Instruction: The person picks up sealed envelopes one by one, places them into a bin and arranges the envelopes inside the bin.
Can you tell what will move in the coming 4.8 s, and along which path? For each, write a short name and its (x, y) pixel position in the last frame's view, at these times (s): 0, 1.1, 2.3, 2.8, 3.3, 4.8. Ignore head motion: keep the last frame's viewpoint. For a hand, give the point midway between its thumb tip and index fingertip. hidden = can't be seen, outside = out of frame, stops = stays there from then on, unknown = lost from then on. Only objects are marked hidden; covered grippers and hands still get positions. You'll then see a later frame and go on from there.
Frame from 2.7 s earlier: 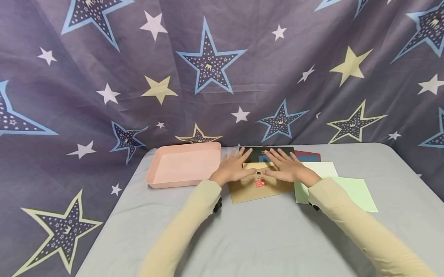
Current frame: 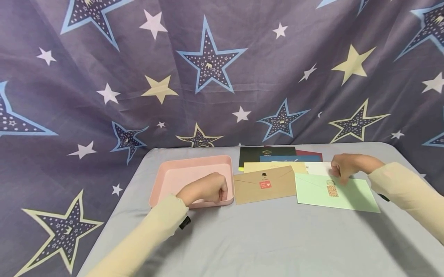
light green envelope: (336, 192) (337, 193) (338, 188) (338, 186) (336, 171) (264, 155)
left hand: (213, 198) (205, 175) (156, 178) (159, 177) (162, 176) (162, 174)
right hand: (334, 179) (333, 180) (341, 170) (339, 167) (336, 153) (272, 139)

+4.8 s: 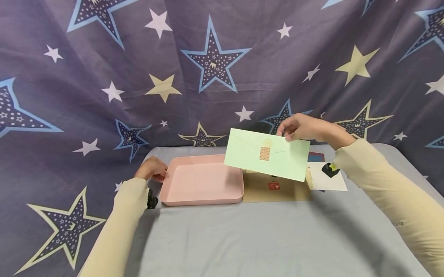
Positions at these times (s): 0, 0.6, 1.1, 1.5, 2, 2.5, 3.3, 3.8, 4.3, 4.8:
light green envelope: (267, 155) (249, 161) (246, 172) (242, 176) (238, 178) (235, 182) (233, 179) (220, 178) (211, 178) (205, 181)
right hand: (275, 139) (259, 145) (253, 155) (249, 158) (244, 161) (242, 164) (248, 164) (234, 160) (225, 160) (220, 163)

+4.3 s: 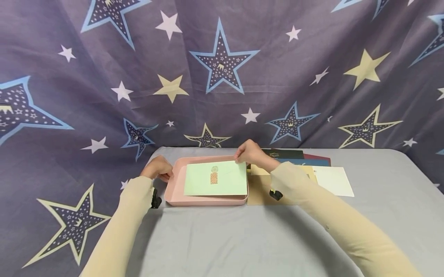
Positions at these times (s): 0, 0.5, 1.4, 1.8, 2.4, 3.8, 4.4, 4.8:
light green envelope: (216, 178) (209, 182) (205, 186) stops
right hand: (231, 161) (225, 164) (223, 168) (224, 168) (222, 170) (265, 161) (285, 165) (289, 171)

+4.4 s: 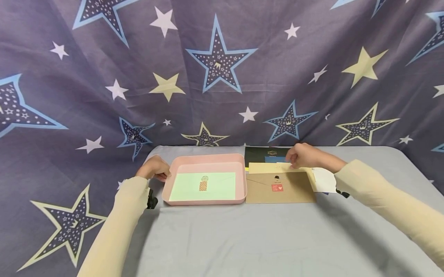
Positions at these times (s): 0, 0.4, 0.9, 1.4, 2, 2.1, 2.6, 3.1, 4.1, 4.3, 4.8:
right hand: (282, 164) (287, 170) (291, 176) (293, 180) (295, 180) (295, 180) (295, 181) (297, 178) (301, 173) stops

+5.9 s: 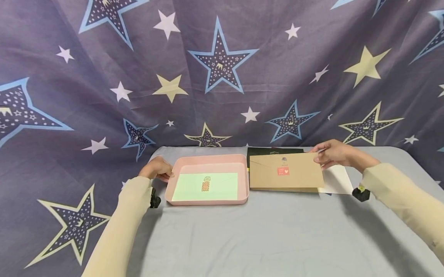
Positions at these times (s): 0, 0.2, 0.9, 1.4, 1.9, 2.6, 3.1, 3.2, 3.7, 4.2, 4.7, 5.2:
brown envelope with red sticker: (285, 171) (285, 166) (262, 159) (252, 164) (243, 171) (232, 171) (223, 173) (221, 173) (216, 175) (210, 175) (208, 177) (206, 178)
right hand: (304, 158) (304, 154) (283, 148) (271, 149) (260, 153) (248, 155) (240, 159) (239, 159) (234, 160) (230, 162) stops

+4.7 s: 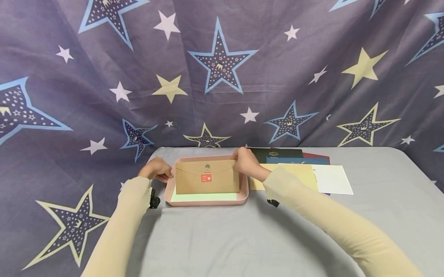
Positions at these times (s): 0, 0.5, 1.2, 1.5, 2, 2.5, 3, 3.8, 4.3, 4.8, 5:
right hand: (230, 164) (229, 165) (229, 169) (227, 170) (225, 173) (225, 169) (233, 162) (273, 155) (293, 159) (301, 166) (301, 167)

